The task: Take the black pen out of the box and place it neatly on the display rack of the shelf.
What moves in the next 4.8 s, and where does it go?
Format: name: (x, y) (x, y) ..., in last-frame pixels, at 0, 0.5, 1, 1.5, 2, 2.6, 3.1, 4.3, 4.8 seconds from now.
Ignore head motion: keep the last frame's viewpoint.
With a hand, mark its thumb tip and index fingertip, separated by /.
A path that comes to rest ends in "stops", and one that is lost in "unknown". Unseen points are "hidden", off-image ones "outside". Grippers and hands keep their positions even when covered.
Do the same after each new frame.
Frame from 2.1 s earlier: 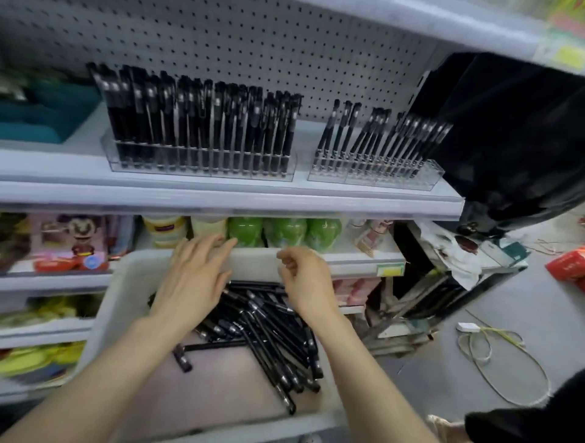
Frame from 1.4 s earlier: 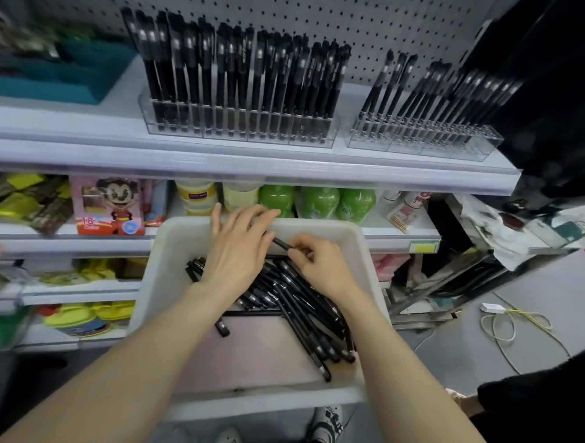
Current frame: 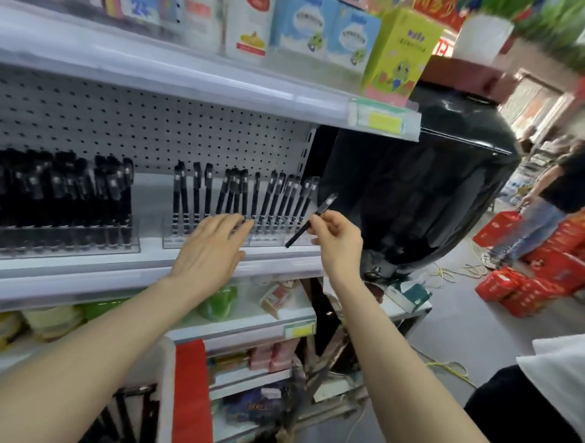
black gel pen: (311, 221) (321, 198) (315, 203) stops
black gel pen: hidden hidden hidden hidden (81, 408) (75, 407) (88, 350) (178, 204) (177, 202)
left hand: (240, 256)/(245, 220) (247, 255)/(249, 221) (249, 254)/(251, 220) (198, 277)/(202, 240) (34, 377)/(42, 331) (26, 396)/(38, 347) (62, 367)/(72, 355) (144, 264)/(164, 216) (123, 275)/(138, 234)
right hand: (316, 218)/(314, 227) (325, 191)/(324, 193) (315, 203)/(316, 204) (310, 225)/(313, 210) (138, 329)/(140, 311) (124, 402)/(117, 395) (80, 353)/(92, 331) (178, 194)/(181, 201) (177, 207)/(182, 201)

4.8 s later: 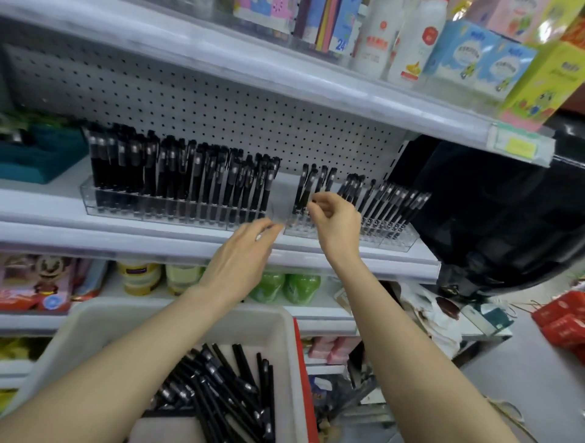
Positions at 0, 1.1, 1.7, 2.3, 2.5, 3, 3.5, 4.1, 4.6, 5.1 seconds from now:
black gel pen: hidden (215, 362) (296, 264) (328, 182) (315, 196) (309, 195) (309, 195) (309, 195) (309, 195) hidden
black gel pen: hidden hidden hidden hidden hidden hidden hidden (212, 369) (228, 330) (344, 224)
left hand: (262, 253)/(278, 221) (174, 328)/(182, 296) (235, 283)/(240, 257) (273, 239)/(293, 207) (272, 240)/(292, 212) (275, 245)/(290, 218) (184, 321)/(197, 299) (182, 318)/(199, 298) (189, 306)/(209, 294) (275, 235)/(301, 202)
right hand: (311, 203)/(312, 199) (209, 361)/(213, 363) (304, 245)/(305, 247) (334, 171)/(335, 168) (315, 186)/(316, 185) (321, 198)/(325, 192) (234, 340)/(231, 333) (204, 381)/(207, 371) (235, 349)/(232, 339) (352, 214)/(352, 209)

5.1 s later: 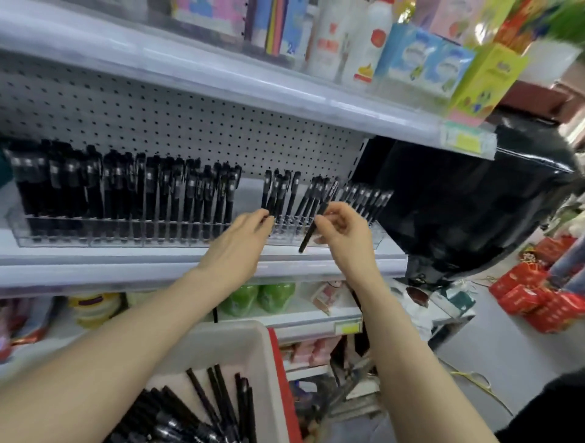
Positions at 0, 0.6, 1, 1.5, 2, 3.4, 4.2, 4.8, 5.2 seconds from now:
black gel pen: (313, 228) (287, 205) (286, 206) (285, 203) (285, 203) hidden hidden hidden hidden
black gel pen: hidden hidden hidden (228, 400) (213, 389) (335, 229) (302, 199) stops
left hand: (244, 245)/(268, 208) (240, 255)/(263, 222) (240, 257)/(264, 219) (163, 325)/(172, 295) (161, 365)/(168, 322) (270, 241)/(276, 210) (246, 255)/(269, 217) (228, 281)/(237, 258) (172, 349)/(180, 318)
right hand: (319, 217)/(320, 212) (285, 206)/(286, 206) (286, 206)/(287, 210) (255, 263)/(256, 259) (224, 389)/(225, 383) (334, 211)/(334, 214) (296, 204)/(296, 206) (295, 232)/(296, 227) (217, 361)/(211, 358)

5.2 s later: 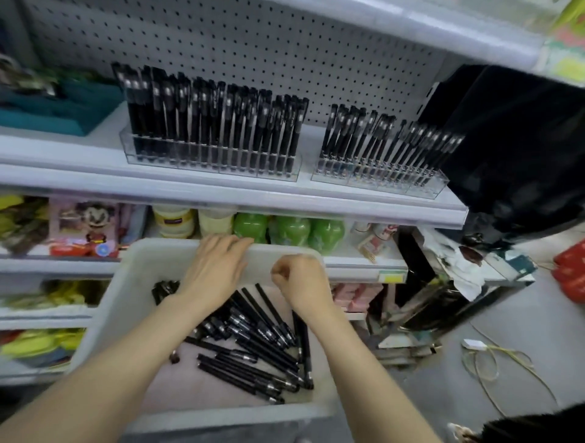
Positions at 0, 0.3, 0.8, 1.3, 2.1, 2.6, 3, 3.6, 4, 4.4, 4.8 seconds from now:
black gel pen: (274, 312) (267, 302) (276, 246) (352, 193) (370, 142) (368, 143) (367, 144) (367, 144) hidden hidden hidden
black gel pen: hidden hidden hidden hidden hidden hidden (269, 314) (255, 306) (257, 284) (323, 222) (391, 176)
left hand: (240, 262)/(247, 238) (230, 277)/(245, 241) (265, 252)/(268, 242) (326, 211)/(324, 208) (312, 187)/(338, 149) (310, 194)/(331, 157) (266, 223)/(269, 205) (240, 270)/(247, 240) (239, 264)/(255, 239) (297, 233)/(300, 228) (349, 190)/(349, 168)
right hand: (277, 276)/(272, 274) (270, 306)/(275, 302) (280, 251)/(283, 248) (347, 195)/(349, 196) (368, 141)/(366, 142) (366, 147)/(364, 151) (344, 184)/(343, 178) (264, 312)/(266, 311) (266, 291)/(265, 287) (322, 222)/(331, 215) (395, 172)/(389, 177)

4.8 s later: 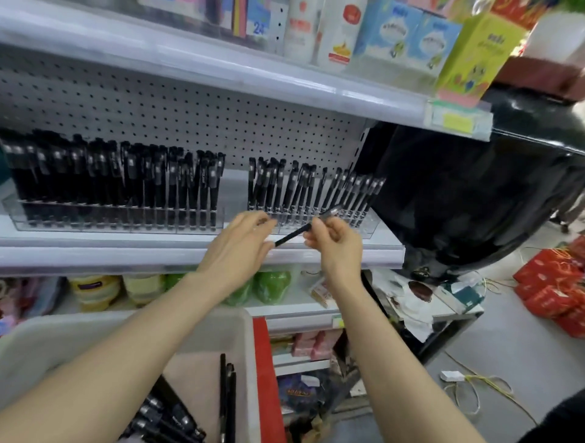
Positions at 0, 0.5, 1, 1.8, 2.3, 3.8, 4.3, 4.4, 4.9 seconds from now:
black gel pen: (306, 227) (307, 182) (300, 192) (290, 194) (290, 194) hidden hidden hidden hidden
black gel pen: hidden hidden hidden (171, 401) (163, 396) (339, 187) (311, 193) stops
left hand: (272, 242)/(273, 218) (252, 236)/(265, 205) (245, 241)/(264, 206) (139, 327)/(151, 300) (130, 342)/(146, 308) (264, 235)/(265, 203) (251, 241)/(263, 209) (251, 241)/(262, 210) (239, 254)/(249, 224)
right hand: (316, 222)/(311, 227) (307, 178)/(307, 185) (300, 195)/(300, 201) (194, 335)/(190, 336) (171, 395)/(181, 390) (340, 183)/(337, 196) (307, 194)/(310, 204) (307, 194)/(308, 202) (310, 208)/(314, 199)

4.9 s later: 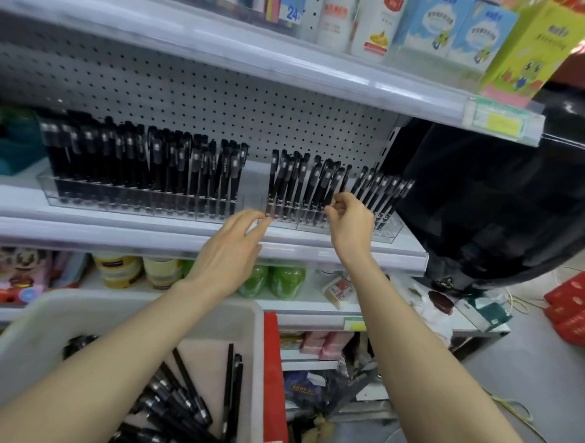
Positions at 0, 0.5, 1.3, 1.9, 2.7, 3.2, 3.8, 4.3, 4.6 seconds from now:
black gel pen: (191, 384) (191, 384) (178, 345) (289, 239) (345, 194) (341, 197) (328, 201) hidden hidden
left hand: (254, 248)/(266, 218) (172, 311)/(181, 288) (159, 323)/(184, 292) (269, 254)/(273, 251) (277, 233)/(285, 204) (279, 231)/(287, 200) (200, 283)/(208, 263) (163, 314)/(177, 287) (161, 321)/(176, 287)
right hand: (330, 207)/(335, 197) (212, 301)/(206, 299) (189, 351)/(187, 352) (280, 248)/(288, 247) (341, 189)/(343, 198) (335, 198)/(337, 205) (290, 242)/(294, 228) (226, 358)/(222, 352) (221, 358)/(219, 340)

